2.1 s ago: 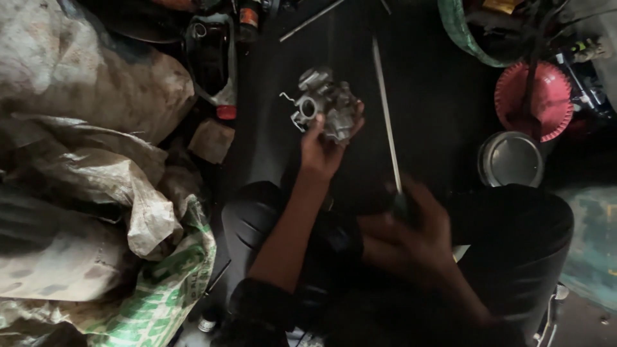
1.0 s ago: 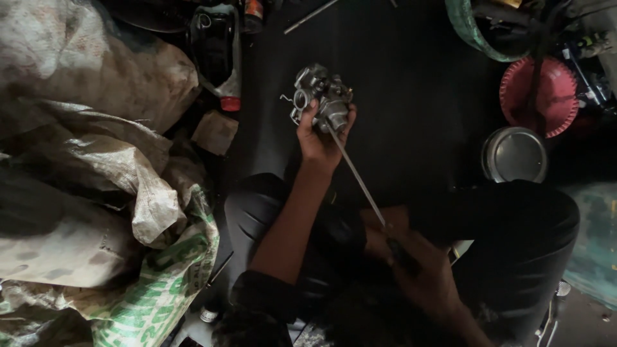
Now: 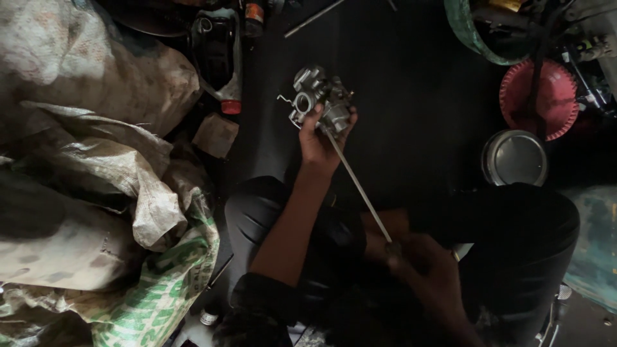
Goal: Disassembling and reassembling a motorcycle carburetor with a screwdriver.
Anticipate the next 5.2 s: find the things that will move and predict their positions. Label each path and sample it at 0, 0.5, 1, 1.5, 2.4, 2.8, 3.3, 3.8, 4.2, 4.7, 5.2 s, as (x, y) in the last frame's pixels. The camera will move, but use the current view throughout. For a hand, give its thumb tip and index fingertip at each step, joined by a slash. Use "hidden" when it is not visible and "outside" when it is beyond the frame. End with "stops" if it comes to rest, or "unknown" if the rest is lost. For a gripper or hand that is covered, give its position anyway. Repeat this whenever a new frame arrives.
metal carburetor: (321, 100) (315, 100) (308, 103) (314, 104) (311, 102) (312, 103) (304, 106) (305, 104) (303, 103) (305, 107) (303, 119)
left hand: (317, 107)/(332, 91) (310, 106)/(325, 91) (304, 106)/(317, 96) (312, 108)/(323, 96) (312, 105)/(324, 97) (312, 106)/(326, 98) (308, 106)/(318, 97) (307, 106)/(319, 95) (300, 105)/(313, 97) (305, 108)/(316, 96) (299, 120)/(307, 107)
right hand: (390, 256)/(402, 239) (397, 259)/(394, 244) (387, 258)/(398, 233) (387, 258)/(388, 238) (384, 259)/(386, 235) (392, 249)/(386, 238) (376, 255)/(383, 231) (380, 254)/(391, 230) (384, 250)/(378, 235) (384, 255)/(389, 226) (411, 270)/(393, 244)

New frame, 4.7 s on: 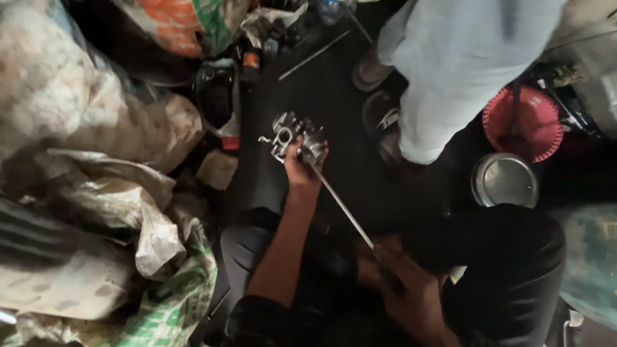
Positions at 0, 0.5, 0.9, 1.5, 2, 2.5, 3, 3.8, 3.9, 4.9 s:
metal carburetor: (298, 139) (295, 150) (347, 170) (387, 197) (385, 198) (328, 153) (293, 151) stops
long green-handled screwdriver: (355, 224) (366, 236) (402, 187) (445, 160) (430, 155) (409, 198) (360, 236) (355, 233) (355, 233) (359, 237)
left hand: (298, 139)/(308, 128) (291, 151)/(299, 138) (335, 187)/(343, 158) (358, 206)/(372, 193) (377, 200)/(375, 187) (300, 156)/(327, 145) (269, 162)/(296, 148) (272, 158)/(299, 147) (272, 158)/(300, 147) (276, 155)/(288, 150)
right hand: (376, 276)/(379, 247) (404, 290)/(386, 265) (396, 265)/(403, 248) (421, 211)/(421, 188) (404, 213)/(418, 184) (405, 258)/(408, 230) (379, 295)/(375, 265) (371, 281)/(368, 250) (371, 281)/(367, 249) (386, 284)/(389, 260)

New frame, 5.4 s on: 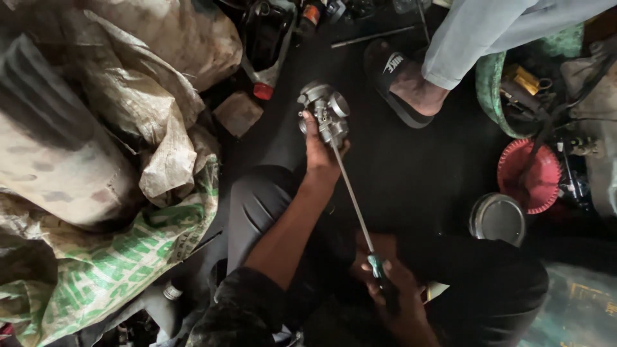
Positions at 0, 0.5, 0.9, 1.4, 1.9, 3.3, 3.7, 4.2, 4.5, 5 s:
metal carburetor: (325, 114) (333, 107) (349, 110) (348, 118) (342, 121) (337, 124) (335, 123) (339, 120) (337, 126) (340, 121)
long green-handled screwdriver: (361, 220) (373, 216) (376, 218) (378, 219) (377, 222) (361, 221) (368, 219) (358, 217) (364, 222) (390, 217)
left hand: (303, 116)/(325, 114) (309, 115)/(347, 102) (325, 114)/(341, 115) (311, 113)/(344, 107) (320, 113)/(334, 105) (334, 113)/(332, 105) (324, 110)/(340, 109) (336, 110)/(337, 102) (324, 116)/(342, 124) (320, 112)/(339, 107)
right hand: (387, 261)/(364, 263) (390, 273)/(395, 250) (390, 273)/(403, 251) (397, 273)/(410, 252) (398, 274)/(409, 255) (381, 275)/(383, 254) (389, 269)/(398, 256) (375, 266)/(372, 257) (394, 269)/(385, 267) (415, 269)/(413, 254)

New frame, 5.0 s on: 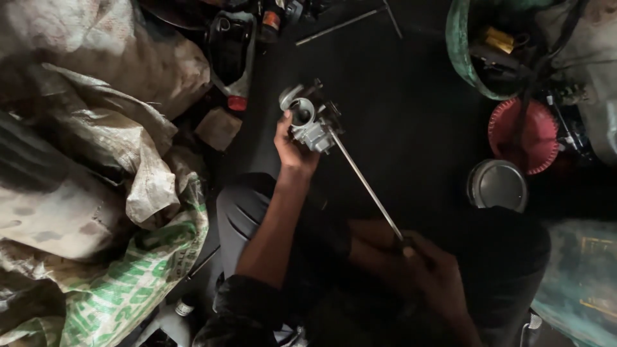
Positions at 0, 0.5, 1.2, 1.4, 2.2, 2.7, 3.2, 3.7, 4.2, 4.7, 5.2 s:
metal carburetor: (308, 118) (309, 118) (313, 120) (311, 121) (311, 121) (294, 112) (290, 109) (291, 109) (292, 112) stops
long green-handled screwdriver: (378, 203) (376, 204) (385, 201) (383, 200) (381, 202) (378, 212) (363, 207) (362, 203) (367, 202) (365, 200) (374, 203)
left hand: (286, 113)/(306, 104) (288, 114)/(307, 110) (295, 114)/(312, 108) (294, 113)/(311, 104) (298, 112)/(311, 105) (262, 109)/(287, 95) (253, 113)/(294, 90) (255, 113)/(293, 91) (256, 113)/(290, 92) stops
right hand: (408, 251)/(406, 236) (403, 249)/(403, 232) (415, 248)/(416, 229) (409, 248)/(410, 228) (412, 248)/(408, 229) (402, 256)/(399, 244) (389, 256)/(392, 233) (386, 249)/(388, 231) (390, 246)/(391, 224) (387, 246)/(390, 228) (396, 244)/(397, 223)

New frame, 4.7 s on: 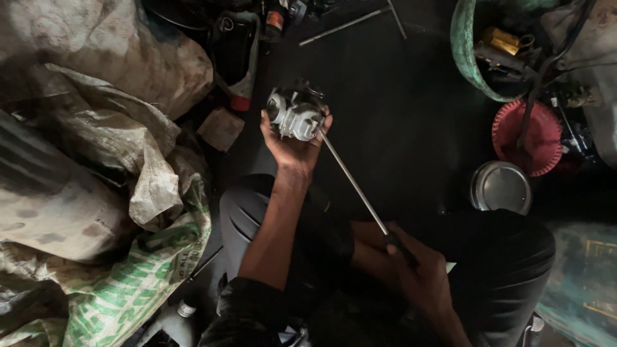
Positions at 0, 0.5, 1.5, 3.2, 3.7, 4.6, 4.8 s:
metal carburetor: (297, 113) (298, 114) (320, 125) (336, 132) (344, 142) (352, 149) (353, 152)
long green-handled screwdriver: (367, 200) (378, 204) (378, 214) (383, 189) stops
left hand: (260, 113)/(296, 95) (263, 113)/(293, 97) (314, 115)/(313, 108) (302, 121)/(331, 116) (313, 135)/(334, 136) (324, 143)/(340, 144) (327, 147)/(341, 151)

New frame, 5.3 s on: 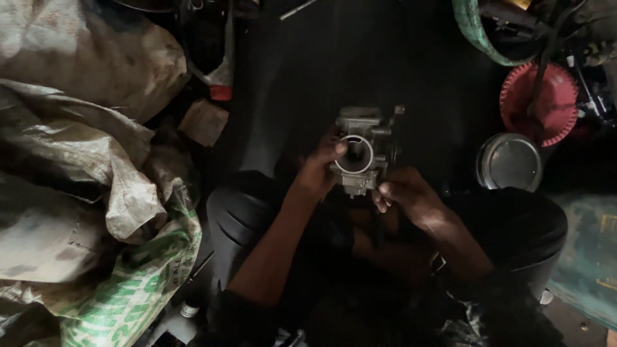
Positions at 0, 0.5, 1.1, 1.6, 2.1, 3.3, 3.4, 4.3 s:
metal carburetor: (363, 150) (357, 148) (384, 208) (444, 309) outside outside outside outside
left hand: (342, 147)/(354, 127) (332, 150)/(340, 138) (346, 223)/(368, 161) outside/(439, 236) outside outside outside outside
right hand: (384, 185)/(377, 198) (397, 179)/(399, 175) (433, 240)/(440, 186) (537, 330)/(487, 254) outside/(557, 346) outside/(539, 334) outside/(536, 333) outside

